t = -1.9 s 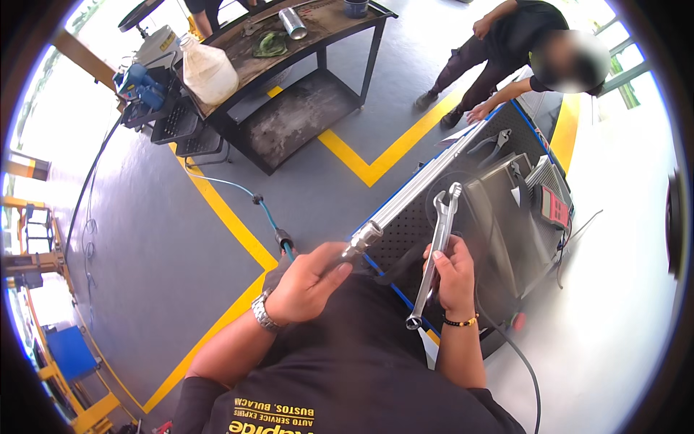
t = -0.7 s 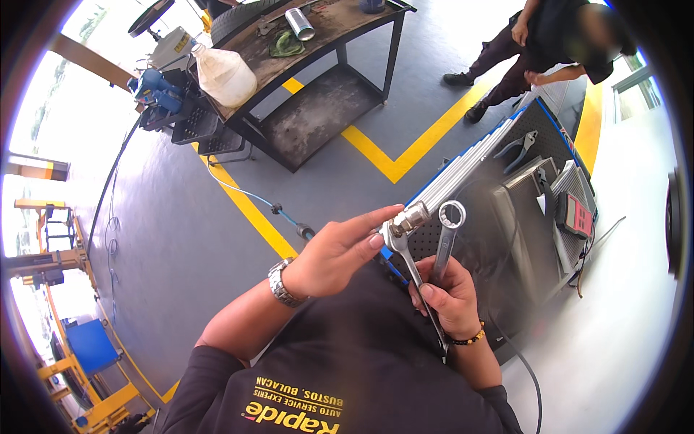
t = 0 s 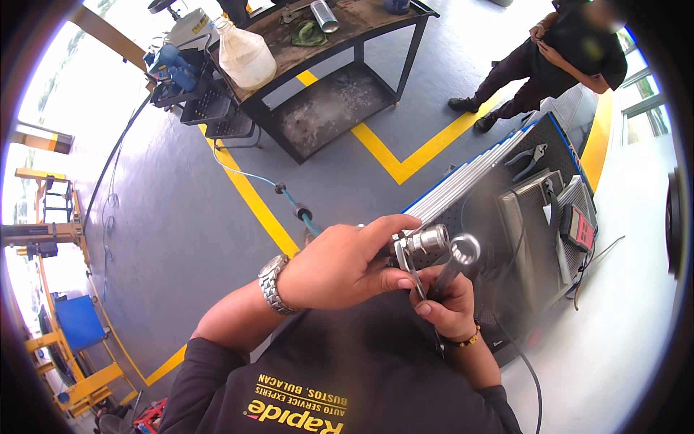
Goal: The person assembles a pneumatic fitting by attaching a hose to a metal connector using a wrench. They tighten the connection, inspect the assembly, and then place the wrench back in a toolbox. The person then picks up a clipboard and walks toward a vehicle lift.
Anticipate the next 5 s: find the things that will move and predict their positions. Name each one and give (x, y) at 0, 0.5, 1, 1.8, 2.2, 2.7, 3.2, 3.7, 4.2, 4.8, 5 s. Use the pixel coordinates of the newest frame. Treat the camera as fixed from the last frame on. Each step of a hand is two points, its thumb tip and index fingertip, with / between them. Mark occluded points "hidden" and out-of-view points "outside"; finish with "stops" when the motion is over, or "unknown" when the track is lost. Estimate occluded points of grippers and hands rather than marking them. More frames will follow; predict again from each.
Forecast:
blue air hose with metal coupler: (425, 242) (414, 281) (410, 300) (387, 252) (360, 275) (362, 328) (367, 335) (325, 306) (337, 253) (371, 238) (363, 228)
silver combination wrench: (419, 288) (412, 307) (410, 330) (396, 284) (386, 291) (383, 296) (380, 301) (376, 307) (372, 293) (356, 262) (345, 250)
larger silver combination wrench: (450, 273) (452, 308) (428, 284) (479, 290) (474, 290) (429, 292) (425, 288) (415, 263) (408, 250) (411, 242) (414, 250)
left hand: (410, 288)/(410, 222) (396, 331)/(408, 263) (387, 337)/(398, 274) (386, 292)/(373, 239) (360, 308)/(360, 258) (358, 346)/(359, 299) (363, 349)/(365, 303) (336, 349)/(343, 282) (347, 312)/(346, 244) (382, 289)/(364, 232) (374, 280)/(355, 222)
right hand: (422, 305)/(418, 276) (412, 317)/(416, 294) (394, 320)/(400, 299) (486, 297)/(474, 283) (518, 296)/(523, 263) (472, 278)/(460, 276) (466, 272)/(450, 270) (465, 247)/(438, 240) (451, 252)/(428, 241) (440, 241)/(423, 232) (446, 265)/(431, 236)

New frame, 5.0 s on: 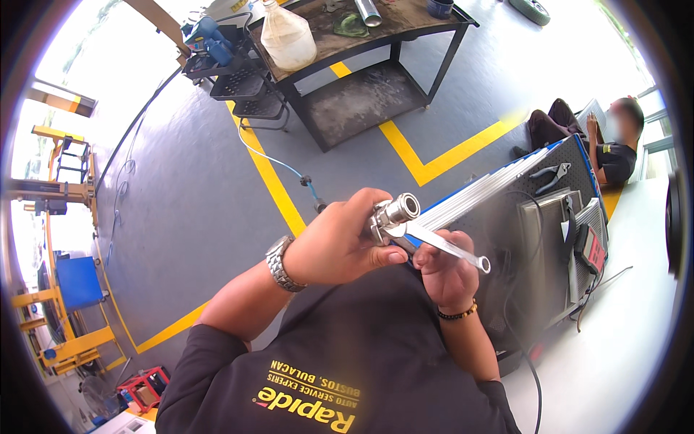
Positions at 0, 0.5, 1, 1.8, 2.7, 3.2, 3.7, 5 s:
blue air hose with metal coupler: (397, 210) (394, 196) (395, 179) (411, 209) (435, 238) (415, 203) (421, 261) (326, 163)
silver combination wrench: (376, 230) (376, 217) hidden hidden (378, 209) hidden hidden (380, 231)
larger silver combination wrench: (439, 243) (429, 237) (423, 248) (423, 298) (452, 324) (450, 310) (442, 264) (393, 231)
left hand: (402, 264)/(389, 204) (400, 244)/(382, 187) (396, 219)/(374, 179) (396, 238)/(387, 207) (412, 253)/(414, 222) (400, 222)/(397, 197) (407, 288)/(420, 242) (315, 240)/(337, 155)
right hand: (468, 262)/(457, 230) (475, 265)/(458, 250) (435, 294)/(436, 272) (425, 370)/(423, 358) (436, 403)/(454, 366) (439, 323)/(439, 312) (410, 277)/(423, 244) (395, 268)/(384, 253)

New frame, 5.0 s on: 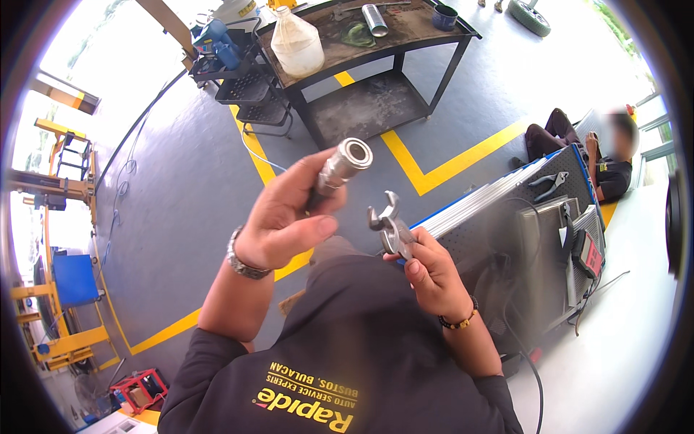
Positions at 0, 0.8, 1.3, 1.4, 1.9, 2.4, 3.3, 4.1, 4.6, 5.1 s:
blue air hose with metal coupler: (343, 165) (406, 208) (401, 209) (399, 212) (395, 204) (397, 238) (419, 250) (401, 203) (398, 213) (435, 203)
silver combination wrench: (388, 233) (387, 234) (391, 249) (391, 266) (364, 270) (360, 287) (372, 290) (375, 268) (379, 271) (407, 239)
larger silver combination wrench: (400, 233) (414, 229) (419, 218) (440, 218) (426, 226) (419, 208) (440, 187) (404, 242) (398, 250) (426, 238)
left hand: (331, 238)/(352, 157) (405, 257)/(385, 181) (397, 256)/(374, 205) (393, 262)/(372, 206) (373, 259)/(369, 194) (369, 292)/(364, 224) (375, 294)/(382, 232) (391, 253)/(382, 193) (384, 251)/(371, 186) (404, 272)/(407, 242)
right hand: (402, 268)/(391, 255) (400, 261)/(383, 246) (402, 255)/(392, 232) (414, 250)/(416, 218) (415, 240)/(426, 193) (402, 241)/(414, 196) (419, 273)/(428, 186) (417, 208)/(392, 180) (426, 212)/(398, 187) (460, 221)/(440, 179)

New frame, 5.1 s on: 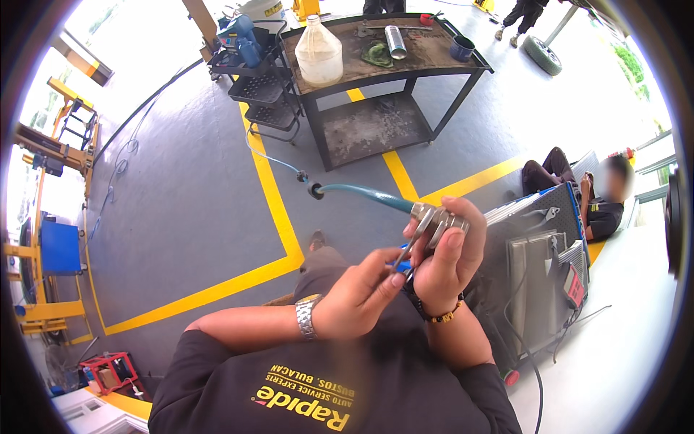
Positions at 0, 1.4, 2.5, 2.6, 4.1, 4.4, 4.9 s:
blue air hose with metal coupler: (438, 219) (410, 247) (445, 219) (448, 218) (405, 263) (402, 263) (403, 251)
silver combination wrench: (406, 252) (385, 240) (422, 236) (421, 237) (366, 260) (373, 258) (364, 246)
larger silver combination wrench: (427, 250) (413, 248) (439, 234) (440, 234) hidden hidden hidden
left hand: (400, 281)/(405, 254) (347, 263)/(367, 235) (412, 256)/(421, 227) (411, 258)/(420, 230) (366, 269)/(378, 232) (380, 271)/(386, 233) (375, 255)/(376, 231)
right hand: (460, 236)/(444, 199) (397, 260)/(417, 231) (463, 228)/(463, 209) (465, 226)/(463, 208) (385, 285)/(404, 250) (388, 284)/(402, 249) (389, 269)/(406, 234)

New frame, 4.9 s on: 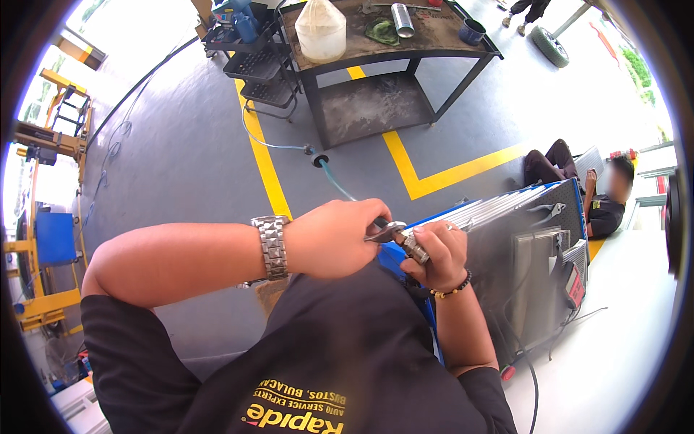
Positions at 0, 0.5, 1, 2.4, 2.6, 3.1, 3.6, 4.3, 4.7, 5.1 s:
blue air hose with metal coupler: (411, 245) (409, 257) (408, 260) (427, 188) (425, 183) (375, 128) (393, 148) (368, 221) (349, 92) (381, 113)
silver combination wrench: (369, 238) (325, 261) (322, 268) (371, 261) (376, 262) (356, 220) (337, 233) (325, 194) (317, 168) hidden
larger silver combination wrench: hidden hidden hidden (415, 208) (411, 204) (380, 190) (365, 220) (441, 170) (374, 166) (338, 168)
left hand: (380, 248)/(381, 221) (387, 252)/(400, 239) (387, 257)/(402, 245) (387, 166)/(409, 186) (383, 161)/(402, 179) (342, 122)/(351, 131) (374, 142)/(372, 143) (352, 190)/(362, 192) (318, 81)/(330, 91) (362, 103)/(362, 112)
right hand: (394, 265)/(416, 228) (391, 272)/(411, 240) (391, 271)/(411, 241) (420, 197)/(430, 165) (414, 195)/(431, 159) (377, 232)/(382, 194) (356, 294)/(353, 268) (501, 112)/(503, 111) (374, 217)/(385, 187) (312, 242)/(305, 224)

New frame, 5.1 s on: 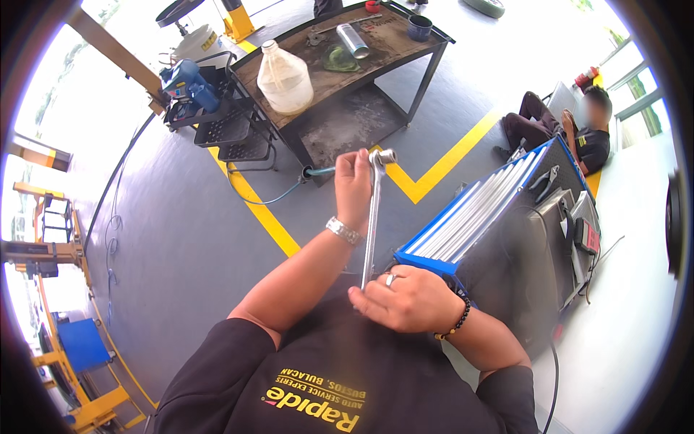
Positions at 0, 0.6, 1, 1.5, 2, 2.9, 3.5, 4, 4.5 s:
blue air hose with metal coupler: (381, 157) (434, 224) (435, 244) (386, 187) (387, 171) (418, 170) (431, 204) (433, 202) (432, 213)
silver combination wrench: hidden hidden hidden (361, 244) (372, 241) (392, 239) (377, 257) (386, 262) (384, 268)
larger silver combination wrench: (371, 233) (487, 198) (460, 192) (470, 159) (441, 226) (429, 263) (444, 245) (441, 244) (445, 251)
left hand: (361, 154)/(362, 161) (420, 215)/(422, 214) (428, 228)/(430, 235) (372, 169)/(392, 183) (366, 162)/(391, 178) (393, 152)/(420, 169) (406, 170)/(425, 188) (409, 173)/(429, 189) (410, 181)/(431, 195)
right hand: (372, 304)/(362, 293) (516, 153)/(519, 145) (441, 161)/(458, 126) (547, 221)/(555, 206) (481, 284)/(489, 275) (433, 276)/(412, 270) (444, 258)/(451, 250) (440, 253)/(444, 244) (444, 263)/(452, 250)

